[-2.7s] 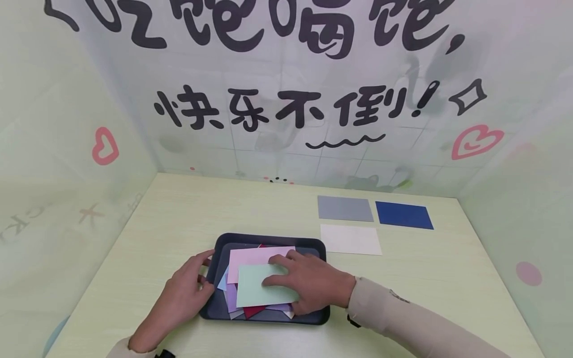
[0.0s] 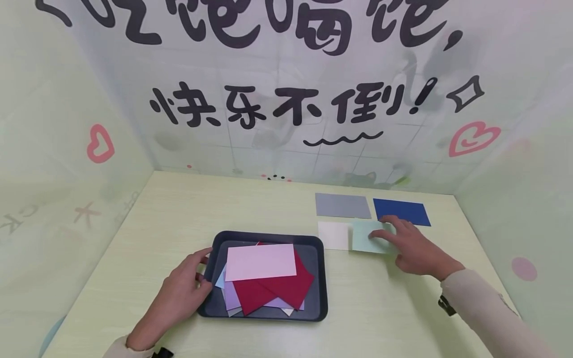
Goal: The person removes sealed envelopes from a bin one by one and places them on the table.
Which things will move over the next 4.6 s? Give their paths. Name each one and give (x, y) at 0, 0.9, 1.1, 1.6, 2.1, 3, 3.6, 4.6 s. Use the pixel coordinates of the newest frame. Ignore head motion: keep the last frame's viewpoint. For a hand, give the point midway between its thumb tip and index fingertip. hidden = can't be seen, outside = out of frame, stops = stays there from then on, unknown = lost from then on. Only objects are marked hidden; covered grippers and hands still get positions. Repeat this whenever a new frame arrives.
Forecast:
mint green envelope: (376, 238) (406, 239) (406, 238) stops
right hand: (380, 244) (407, 243) (407, 243) (406, 243) (406, 243) (329, 239) (276, 256) (254, 270)

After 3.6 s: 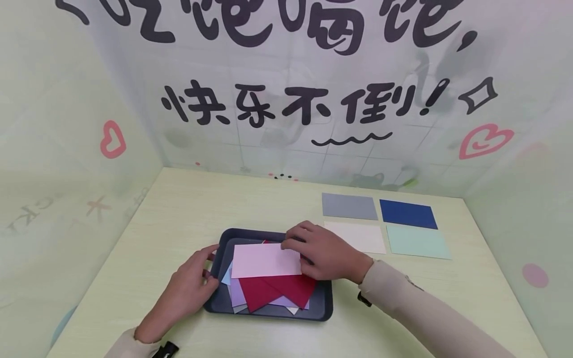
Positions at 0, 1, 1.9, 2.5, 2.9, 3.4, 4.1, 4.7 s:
pink envelope: (266, 261) (265, 261) (266, 265) (277, 262) (290, 259) (321, 258) (366, 255) (363, 274)
right hand: (283, 255) (260, 268) (260, 272) (275, 269) (289, 265) (319, 265) (362, 263) (357, 280)

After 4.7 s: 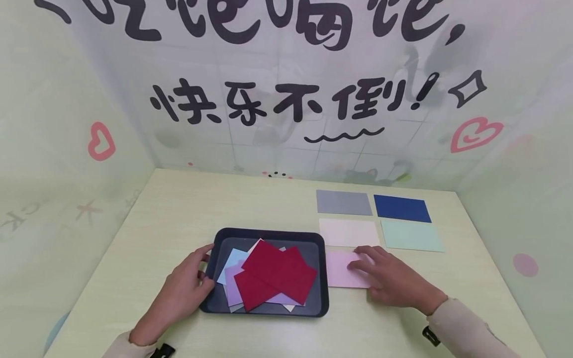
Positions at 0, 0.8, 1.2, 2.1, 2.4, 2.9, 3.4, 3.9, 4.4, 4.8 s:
right hand: (352, 276) (347, 276) (348, 276) (332, 256) (309, 253) (278, 261) (269, 274) stops

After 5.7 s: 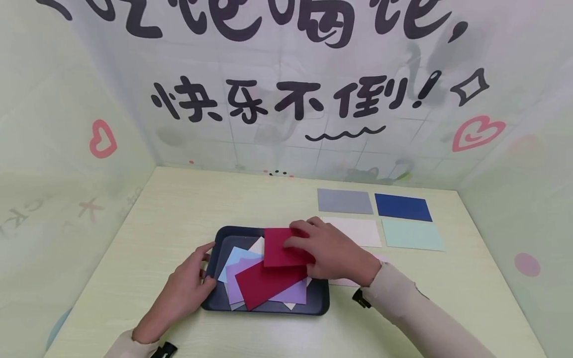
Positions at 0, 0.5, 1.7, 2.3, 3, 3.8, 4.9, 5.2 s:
dark red envelope: (295, 248) (340, 250) (421, 266) stops
right hand: (289, 260) (331, 264) (412, 277) (414, 278) (401, 265) (302, 250) (264, 285) (265, 285)

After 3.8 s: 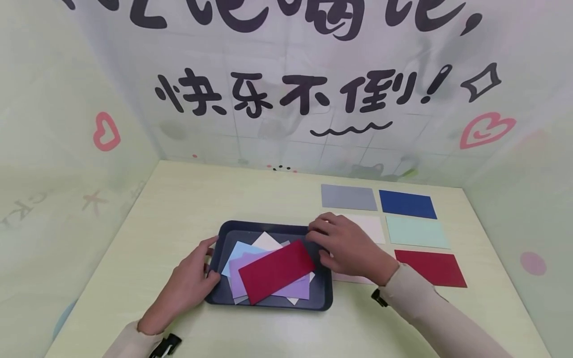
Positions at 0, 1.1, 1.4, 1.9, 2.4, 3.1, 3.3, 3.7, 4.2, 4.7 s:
dark red envelope: (277, 271) (274, 273) (274, 272) (273, 271) (273, 272) (273, 271) (273, 269) (274, 270) (275, 269) (284, 261)
right hand: (306, 246) (266, 279) (268, 279) (268, 280) (266, 278) (268, 271) (267, 272) (267, 269) (269, 270) (277, 260)

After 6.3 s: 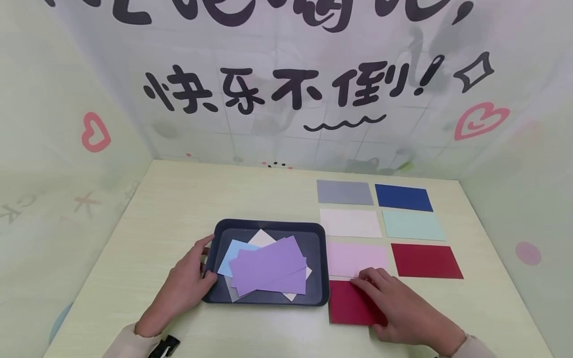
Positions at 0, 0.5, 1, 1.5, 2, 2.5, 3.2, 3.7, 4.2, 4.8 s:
purple envelope: (268, 266) (268, 266) (268, 266) (268, 266) (268, 266) (268, 266) (265, 268) (266, 266) (271, 262) (317, 265)
right hand: (352, 305) (349, 311) (348, 310) (342, 290) (304, 259) (271, 263) (258, 270) (258, 270) (265, 267) (315, 275)

